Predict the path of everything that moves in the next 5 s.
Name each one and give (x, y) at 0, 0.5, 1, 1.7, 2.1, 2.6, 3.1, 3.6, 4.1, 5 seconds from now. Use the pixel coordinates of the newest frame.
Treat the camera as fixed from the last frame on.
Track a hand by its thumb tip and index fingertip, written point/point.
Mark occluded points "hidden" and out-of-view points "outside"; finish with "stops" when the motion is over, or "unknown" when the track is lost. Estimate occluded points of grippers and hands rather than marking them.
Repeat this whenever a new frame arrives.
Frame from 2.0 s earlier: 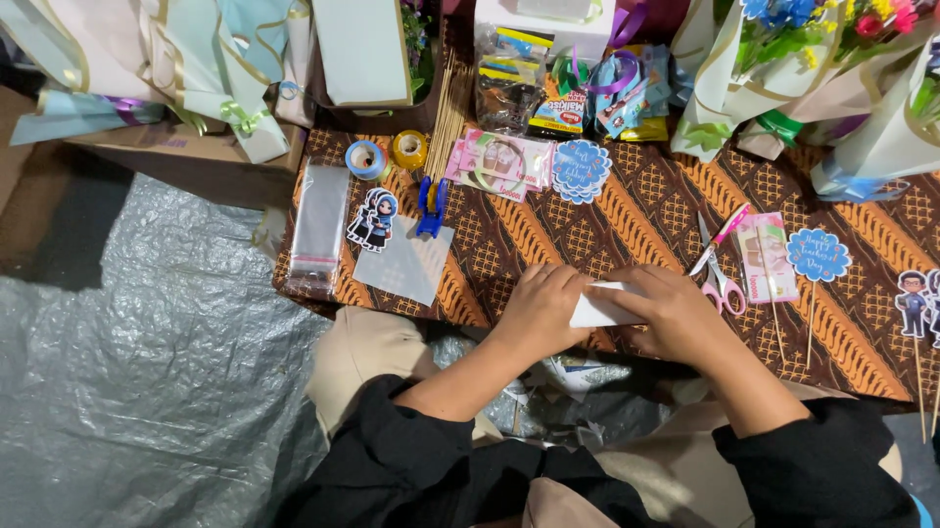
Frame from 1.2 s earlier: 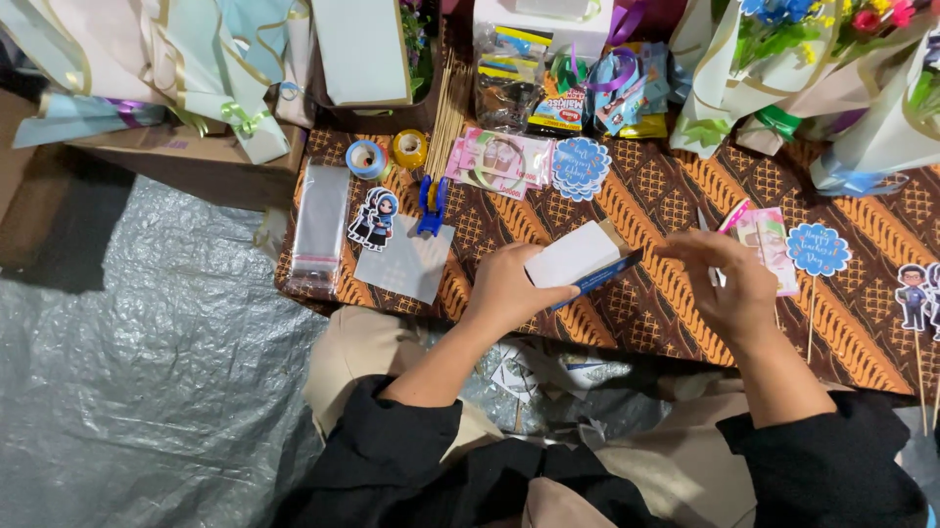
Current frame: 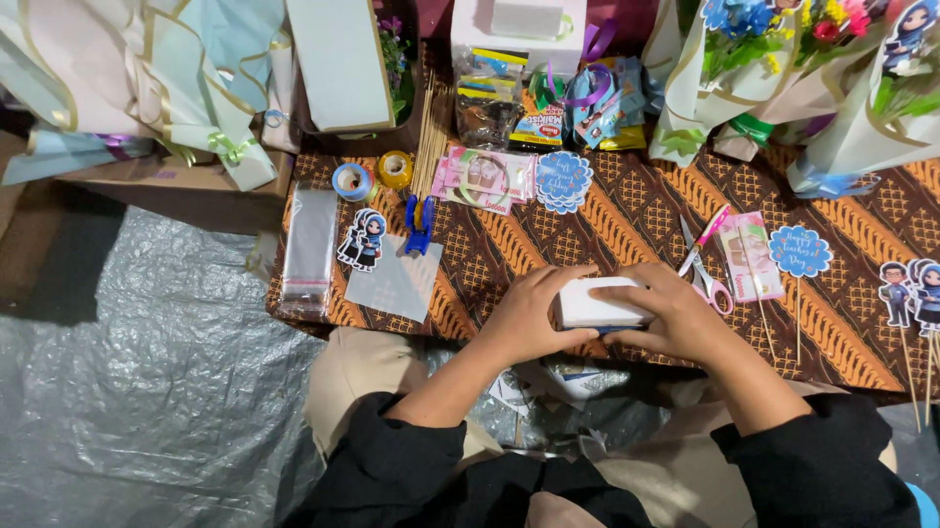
white foam block with blue cardboard: (604, 305) (583, 296) (313, 187) (282, 180) (309, 170) (352, 164) (571, 214) (566, 221) (576, 219) (586, 233)
blue tape dispenser: (419, 224) (419, 224) (419, 224) (419, 224) (413, 234) (460, 239) (603, 266) (591, 271) (586, 272) (578, 282)
left hand: (593, 336)/(593, 270) (574, 321)/(574, 278) (307, 225)/(287, 217) (275, 216)/(259, 211) (299, 204)/(277, 195) (341, 200)/(319, 180) (554, 232)/(536, 212) (554, 233)/(536, 230) (564, 235)/(549, 221) (572, 245)/(557, 220)
right hand: (610, 344)/(597, 296) (592, 353)/(596, 265) (573, 242)/(588, 204) (465, 288)/(463, 271) (412, 270)/(433, 252) (471, 267)/(479, 250) (595, 280)/(605, 274) (577, 317)/(574, 293) (586, 275)/(585, 264) (576, 282)/(581, 283)

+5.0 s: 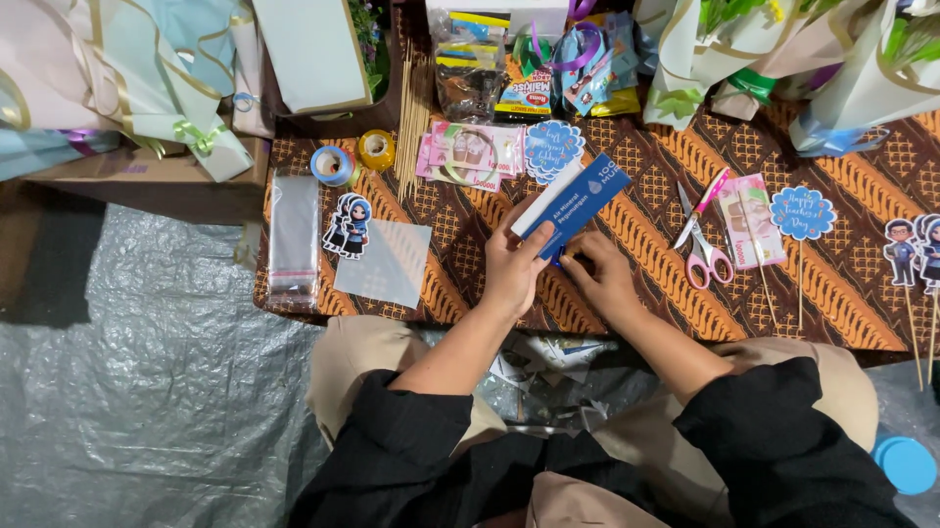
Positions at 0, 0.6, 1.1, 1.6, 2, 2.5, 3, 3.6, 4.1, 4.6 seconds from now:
white foam block with blue cardboard: (570, 207) (562, 196) (552, 192) (539, 207) (547, 221) (564, 233) (571, 279) (560, 278) stops
blue tape dispenser: (566, 257) (568, 260) (575, 264) (603, 265) (581, 277) (600, 298) (617, 324) (602, 323) stops
left hand: (555, 221)/(539, 192) (547, 212)/(530, 189) (533, 206)/(516, 201) (540, 239)/(525, 197) (522, 236)/(562, 227) (541, 255)/(565, 254) (576, 319)/(584, 318) (565, 323)/(571, 314) (563, 317)/(570, 313) (568, 327)/(572, 318)
right hand: (563, 258)/(569, 258) (567, 258)/(568, 257) (583, 256)/(582, 255) (608, 262)/(614, 261) (607, 269)/(600, 268) (614, 274)/(606, 277) (598, 291)/(594, 295) (582, 291)/(579, 297) (580, 291)/(575, 293) (577, 295)/(583, 303)

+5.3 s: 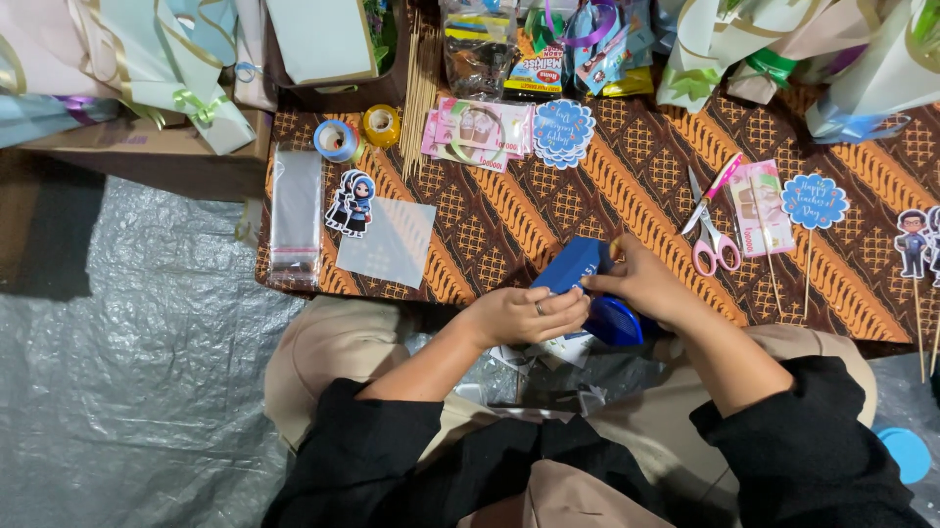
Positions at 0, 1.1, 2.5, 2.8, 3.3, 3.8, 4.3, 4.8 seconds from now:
white foam block with blue cardboard: (571, 270) (569, 246) (559, 271) (560, 273) (560, 256) (553, 235) (567, 234) (562, 235)
blue tape dispenser: (614, 320) (605, 280) (629, 281) (629, 288) (621, 287) (610, 306) (612, 303) (652, 298)
left hand: (581, 314)/(585, 308) (575, 288)/(579, 281) (520, 286)/(566, 262) (525, 293)/(565, 245) (552, 283)/(554, 234) (548, 258)/(521, 238) (567, 253)/(538, 247) (566, 262)/(535, 228)
right hand: (586, 283)/(608, 263) (584, 302)/(599, 253) (619, 283)/(615, 239) (624, 290)/(618, 256) (608, 293)/(607, 247) (601, 308)/(596, 281) (604, 304)/(603, 277) (650, 299)/(649, 266)

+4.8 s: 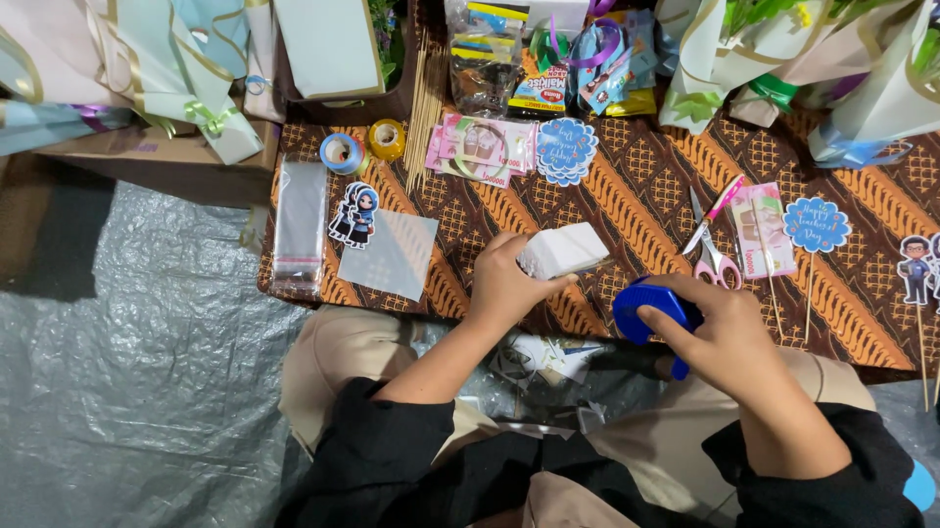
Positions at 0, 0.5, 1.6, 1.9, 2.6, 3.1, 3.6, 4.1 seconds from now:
white foam block with blue cardboard: (564, 251) (568, 244) (585, 243) (586, 240) (577, 225) (567, 213) (566, 210) (574, 204)
blue tape dispenser: (654, 315) (619, 321) (576, 307) (580, 300) (581, 288) (588, 271) (591, 263) (603, 259)
left hand: (568, 278)/(537, 244) (571, 266)/(534, 255) (569, 240)/(553, 248) (565, 233)/(542, 210) (563, 230)/(543, 220) (548, 218)/(532, 221) (548, 217)/(532, 218) (565, 219)/(536, 217)
right hand: (652, 317)/(651, 284) (609, 322)/(607, 297) (566, 308)/(567, 284) (571, 300)/(570, 274) (573, 295)/(573, 263) (575, 278)/(599, 251) (588, 282)/(616, 263) (604, 279)/(613, 236)

